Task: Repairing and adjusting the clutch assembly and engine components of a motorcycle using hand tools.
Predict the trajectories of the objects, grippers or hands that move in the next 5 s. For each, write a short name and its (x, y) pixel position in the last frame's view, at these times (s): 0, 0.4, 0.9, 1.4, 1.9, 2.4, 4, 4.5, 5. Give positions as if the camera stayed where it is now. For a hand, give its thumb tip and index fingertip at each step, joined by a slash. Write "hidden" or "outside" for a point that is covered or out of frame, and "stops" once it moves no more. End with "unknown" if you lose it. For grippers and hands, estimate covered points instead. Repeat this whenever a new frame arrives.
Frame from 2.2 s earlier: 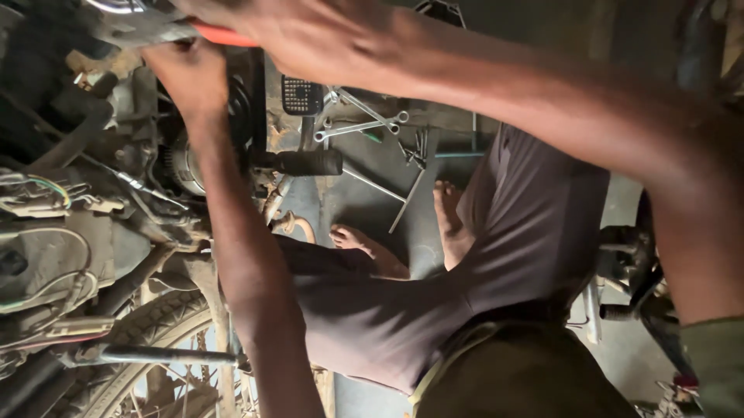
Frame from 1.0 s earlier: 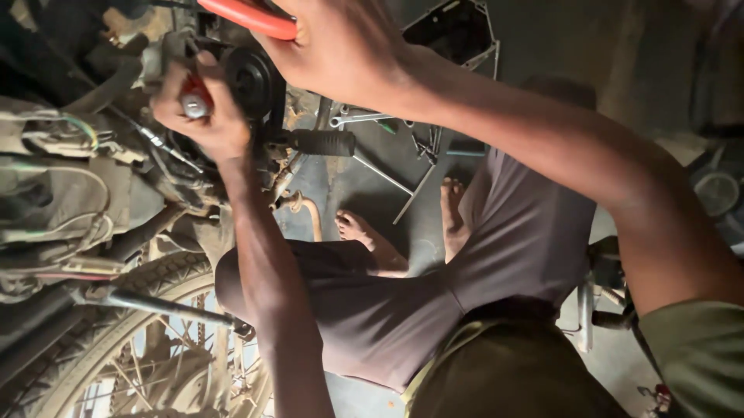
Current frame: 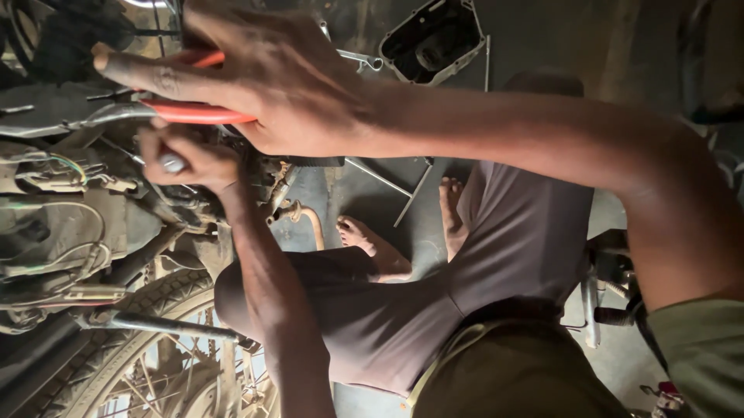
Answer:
red-handled pliers: (145, 104) (150, 106) (164, 113) (185, 159) (216, 162) (200, 145) hidden hidden (405, 191)
long screwdriver with red handle: (173, 164) (180, 182) (198, 170) (202, 176) (196, 178) (189, 180) (286, 111) (385, 219) (408, 128)
left hand: (170, 118)/(188, 128) (168, 136)/(193, 145) (194, 128)/(203, 125) (213, 141)/(215, 137) (207, 135)/(196, 139) (205, 141)/(190, 148) (311, 114)/(295, 108) (378, 166)/(375, 170) (363, 65)/(383, 76)
right hand: (194, 99)/(114, 78) (210, 88)/(119, 83) (190, 118)/(110, 84) (224, 114)/(164, 126) (242, 120)/(195, 135) (235, 110)/(185, 116) unknown

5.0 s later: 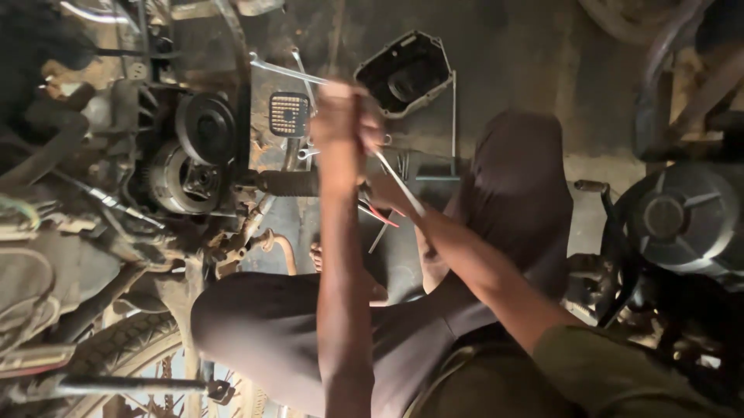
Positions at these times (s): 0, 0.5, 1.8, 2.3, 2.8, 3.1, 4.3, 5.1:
long screwdriver with red handle: (378, 157) (173, 242) (170, 384) (169, 394) outside outside (342, 299) (340, 282)
left hand: (335, 96)/(354, 106) (82, 309)/(117, 299) (132, 403)/(138, 402) (131, 407)/(147, 407) outside outside (311, 341)/(290, 337) unknown
right hand: (360, 164)/(358, 157) (247, 179)/(230, 157) (202, 337)/(183, 337) (193, 401)/(173, 394) (224, 408)/(220, 375) outside/(225, 389) (416, 84)/(412, 82) (408, 100)/(405, 95)

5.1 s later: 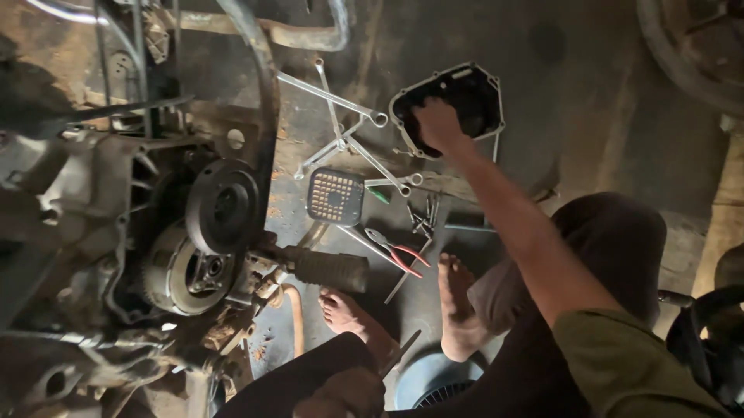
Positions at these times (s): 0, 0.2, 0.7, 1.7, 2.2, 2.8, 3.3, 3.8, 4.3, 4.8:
long screwdriver with red handle: (367, 387) (365, 381) outside outside outside outside outside outside outside outside
right hand: (423, 122)/(420, 115) (420, 92)/(427, 90) (364, 263)/(346, 251) outside outside outside outside outside outside outside

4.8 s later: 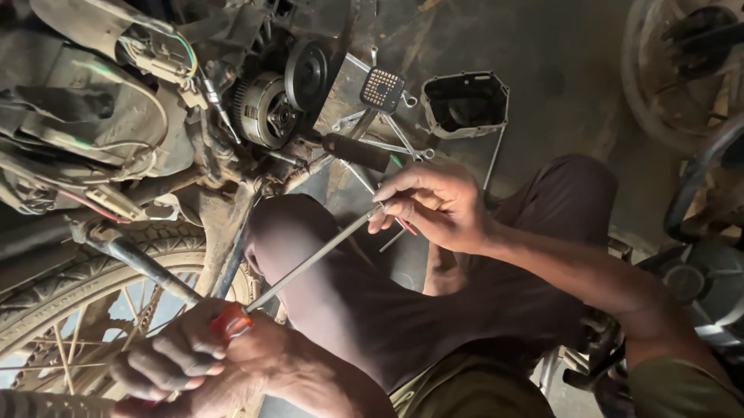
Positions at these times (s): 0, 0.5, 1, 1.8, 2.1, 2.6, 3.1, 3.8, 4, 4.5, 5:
long screwdriver with red handle: (256, 304) (309, 223) (390, 184) (391, 148) (325, 190) (299, 182) (286, 181) (267, 178) (269, 177) stops
round metal clutch cover plate: hidden hidden hidden hidden hidden (445, 91) (362, 40) (315, 73) (312, 76) (306, 71) (306, 70)
small metal screw: (380, 206) (408, 138) (462, 92) hidden hidden hidden hidden hidden hidden hidden hidden
left hand: (113, 413)/(173, 396) (206, 300)/(232, 295) (318, 240)/(339, 214) (400, 193)/(397, 165) (363, 198)/(349, 172) (351, 179)/(334, 161) (339, 178)/(329, 164) (336, 171)/(324, 159) stops
right hand: (395, 203)/(382, 196) (412, 146)/(399, 138) (441, 137)/(431, 120) (454, 62)/(460, 64) (443, 126)/(450, 115) (461, 83)/(459, 74) (382, 46)/(374, 37) (329, 64)/(329, 56) (329, 65)/(330, 54) (313, 85)/(320, 61) (296, 101)/(317, 62)

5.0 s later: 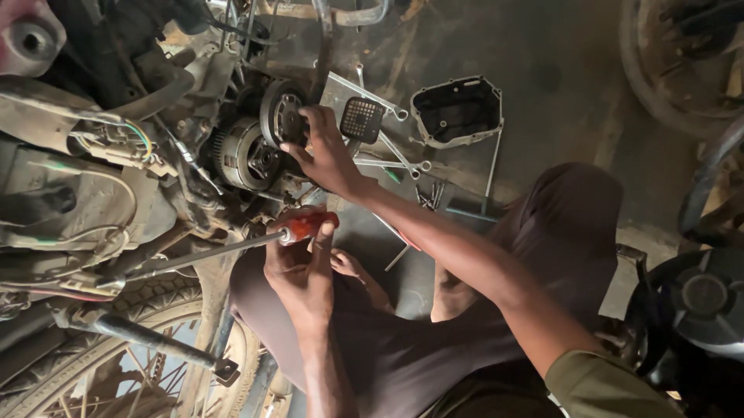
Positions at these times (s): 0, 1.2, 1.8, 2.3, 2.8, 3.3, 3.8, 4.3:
long screwdriver with red handle: (258, 242) (259, 246) (259, 239) (264, 242) (257, 257) (257, 255) (256, 260) (274, 241)
right hand: (283, 148)/(299, 108) (284, 137)/(301, 96) (287, 139)/(306, 100) (296, 126)/(312, 101) (320, 58)/(333, 41) (323, 54)/(334, 28) (323, 40)/(328, 31) (305, 62)/(319, 40)

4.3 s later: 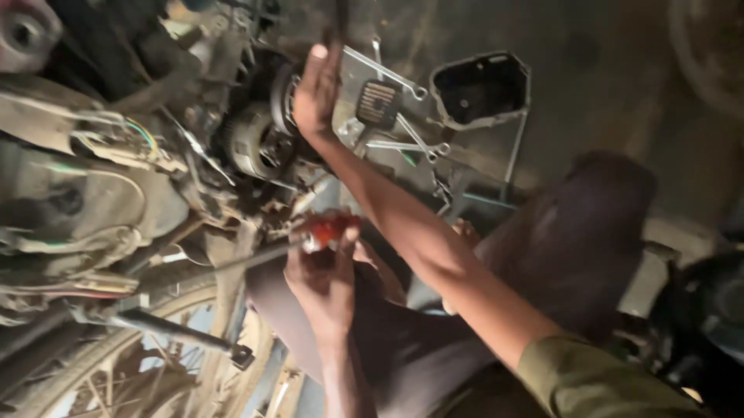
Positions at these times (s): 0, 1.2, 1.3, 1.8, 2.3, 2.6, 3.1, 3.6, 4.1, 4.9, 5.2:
long screwdriver with red handle: (288, 247) (390, 136) (383, 129) (377, 123) (366, 109) (387, 121) (393, 108) (388, 117) (385, 122) (397, 123) (406, 126)
round metal clutch cover plate: (292, 102) (307, 112) stops
left hand: (352, 233)/(334, 218) (378, 145)/(371, 128) (380, 142)/(370, 124) (379, 138)/(364, 118) (355, 118)/(370, 105) (356, 105)/(370, 94) (347, 95)/(351, 91) (352, 100)/(348, 104) (342, 105)/(352, 93) (318, 104)/(318, 84) (301, 95)/(313, 83)
right hand: (318, 56)/(333, 33) (414, 163)/(412, 153) (409, 155)/(409, 148) (397, 141)/(393, 130) (412, 133)/(390, 113) (396, 115)/(392, 129) (436, 127)/(437, 110) (430, 153)/(433, 116) (433, 111)/(408, 133) (450, 125)/(429, 135) (459, 130)/(439, 137)

